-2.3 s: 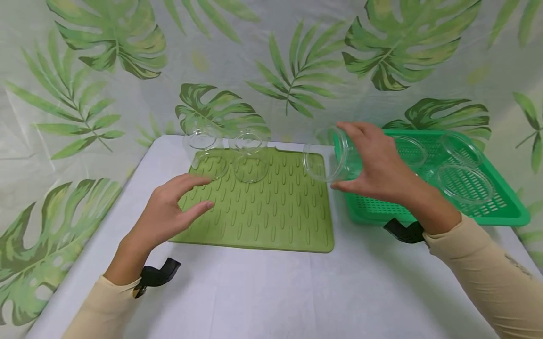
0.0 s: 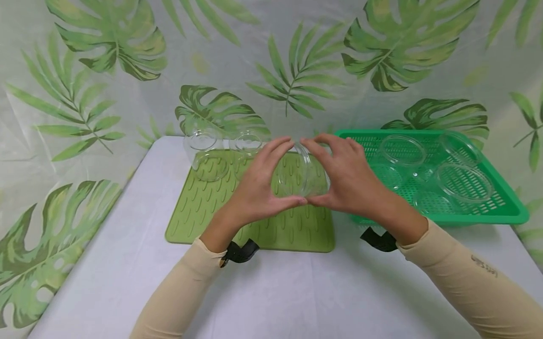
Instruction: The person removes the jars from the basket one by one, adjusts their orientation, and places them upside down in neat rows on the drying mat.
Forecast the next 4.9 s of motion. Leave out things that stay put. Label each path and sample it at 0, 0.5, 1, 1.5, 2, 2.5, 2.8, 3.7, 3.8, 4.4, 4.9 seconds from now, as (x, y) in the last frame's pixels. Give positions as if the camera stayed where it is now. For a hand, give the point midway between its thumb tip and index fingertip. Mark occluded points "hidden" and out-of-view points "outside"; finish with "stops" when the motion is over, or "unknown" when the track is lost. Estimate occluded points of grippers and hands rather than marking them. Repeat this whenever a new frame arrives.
left hand: (303, 172) (303, 173) (301, 174) (298, 175) (288, 173) (280, 173) (276, 166) (266, 160) (267, 161) (276, 178) (269, 196)
right hand: (307, 172) (301, 174) (303, 175) (309, 177) (321, 170) (327, 169) (331, 169) (328, 163) (327, 166) (325, 164) (331, 167)

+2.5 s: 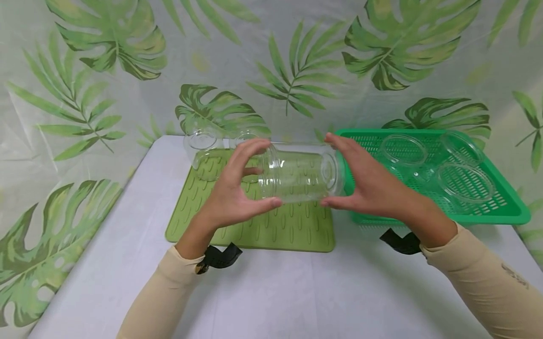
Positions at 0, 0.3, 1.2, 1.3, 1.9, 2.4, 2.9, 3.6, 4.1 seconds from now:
clear plastic jar: (300, 173) (302, 173) (295, 172) (296, 172) (302, 177) (312, 177) (321, 172) (324, 169) (326, 165)
left hand: (280, 173) (275, 167) (265, 160) (266, 161) (275, 178) (268, 196) (211, 209) (200, 218) (202, 222)
right hand: (326, 169) (330, 169) (328, 164) (326, 166) (324, 165) (330, 167) (337, 167) (339, 164) (339, 160)

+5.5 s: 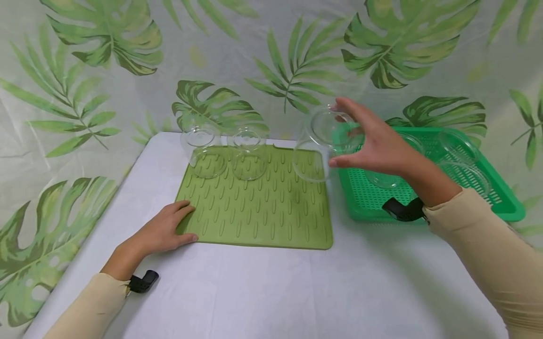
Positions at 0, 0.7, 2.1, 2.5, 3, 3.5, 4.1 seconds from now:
clear plastic jar: (323, 142) (310, 142) (300, 153) (299, 155) stops
right hand: (333, 131) (317, 130) (305, 137) (304, 141) unknown

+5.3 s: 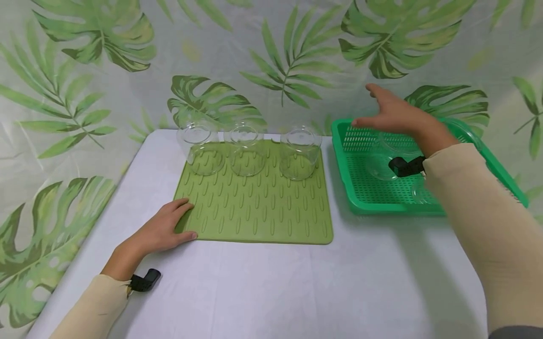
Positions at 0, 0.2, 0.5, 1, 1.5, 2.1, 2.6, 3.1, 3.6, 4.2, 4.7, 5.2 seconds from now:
clear plastic jar: (392, 153) (392, 153) (392, 153) (392, 153) (392, 153) (390, 153) (387, 138) (387, 111) (379, 108) (379, 107) (349, 119) (325, 139)
right hand: (362, 102) (373, 103) (389, 113) (401, 132) (399, 141) (397, 138) (395, 119) (397, 98) (391, 92) (383, 98) (353, 118) (330, 138)

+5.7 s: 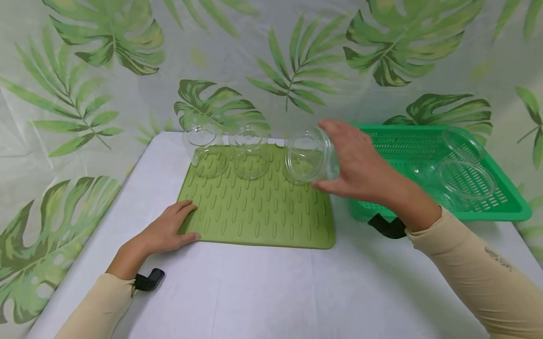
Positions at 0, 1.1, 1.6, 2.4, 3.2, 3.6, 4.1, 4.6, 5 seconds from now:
clear plastic jar: (316, 156) (317, 159) (309, 160) (298, 165) (296, 168) (295, 170) (293, 174) stops
right hand: (321, 154) (321, 158) (313, 160) (297, 168) (294, 171) (292, 171) (299, 178) (305, 180) (311, 180)

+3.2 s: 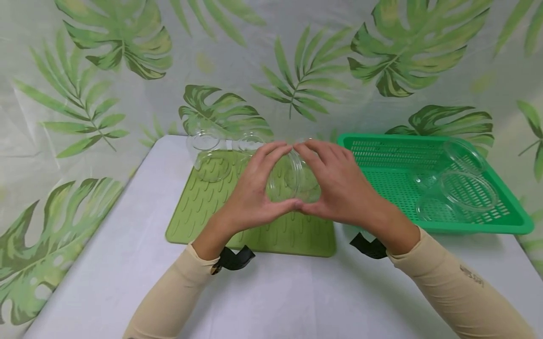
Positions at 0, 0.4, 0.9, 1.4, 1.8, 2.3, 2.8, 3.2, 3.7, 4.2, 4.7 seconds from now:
clear plastic jar: (300, 174) (299, 177) (296, 181) (294, 184) (296, 184) (300, 181) (300, 181) (295, 187) stops
left hand: (301, 176) (299, 176) (295, 180) (287, 183) (287, 182) (282, 174) (269, 166) (266, 173) (267, 177) (264, 181) (255, 185)
right hand: (297, 178) (295, 177) (302, 184) (308, 187) (314, 187) (320, 180) (331, 180) (329, 184) (328, 184) (321, 182) (321, 184)

